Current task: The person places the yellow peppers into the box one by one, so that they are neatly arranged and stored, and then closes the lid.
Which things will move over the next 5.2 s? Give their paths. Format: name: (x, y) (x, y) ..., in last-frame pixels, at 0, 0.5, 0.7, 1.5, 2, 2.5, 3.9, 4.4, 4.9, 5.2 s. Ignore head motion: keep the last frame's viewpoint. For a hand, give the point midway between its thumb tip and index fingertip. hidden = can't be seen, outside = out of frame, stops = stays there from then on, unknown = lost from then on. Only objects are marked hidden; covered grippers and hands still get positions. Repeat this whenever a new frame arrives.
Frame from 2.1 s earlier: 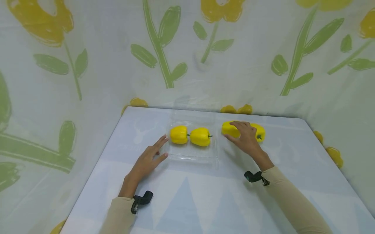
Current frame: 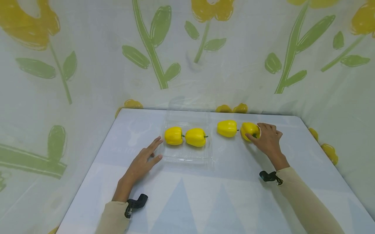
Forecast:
yellow bell pepper: (250, 132) (250, 131) (250, 130) (249, 130) (247, 130) (242, 130) (218, 131) (211, 132) (205, 133) (202, 133)
right hand: (252, 129) (252, 130) (252, 129) (251, 129) (249, 129) (245, 129) (223, 131) (217, 132) (211, 133) (209, 133)

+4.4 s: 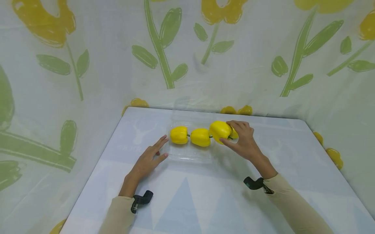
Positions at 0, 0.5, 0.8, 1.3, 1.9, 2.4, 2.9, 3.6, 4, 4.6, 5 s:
yellow bell pepper: (220, 131) (215, 132) (213, 132) (209, 132) (201, 133) (196, 135) (190, 137) (182, 142) (178, 143) stops
right hand: (223, 132) (217, 133) (215, 133) (210, 133) (203, 134) (198, 135) (192, 138) (184, 142) (180, 145) stops

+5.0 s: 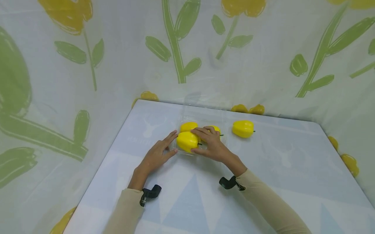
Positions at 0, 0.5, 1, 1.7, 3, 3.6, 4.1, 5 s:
right hand: (190, 142) (190, 144) (192, 142) (218, 135) (241, 129) (247, 128) (249, 128) (250, 129)

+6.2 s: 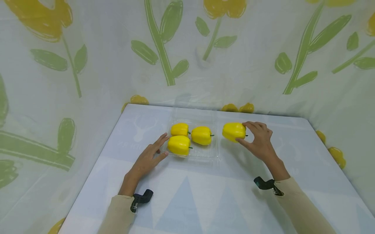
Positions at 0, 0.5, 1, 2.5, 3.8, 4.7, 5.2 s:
yellow bell pepper: (234, 132) (231, 134) (227, 135) (207, 141) (204, 145) stops
right hand: (240, 132) (237, 134) (232, 136) (212, 142) (208, 145) (207, 148) (210, 146)

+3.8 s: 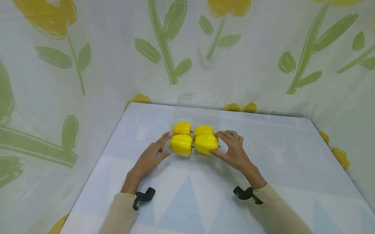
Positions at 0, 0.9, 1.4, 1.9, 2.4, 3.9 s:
right hand: (211, 144) (210, 147) (213, 146) (224, 135) (225, 133) (221, 122)

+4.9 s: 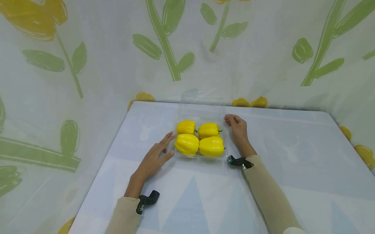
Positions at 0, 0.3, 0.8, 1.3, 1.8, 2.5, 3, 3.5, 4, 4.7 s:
clear plastic box with hinged lid: (202, 129) (201, 128) (202, 128) (202, 128) (202, 128) (202, 128) (202, 128) (202, 130) (201, 131) (200, 137)
right hand: (226, 116) (225, 115) (225, 115) (226, 114) (227, 113) (228, 115) (228, 117) (229, 120) (229, 121) (230, 125)

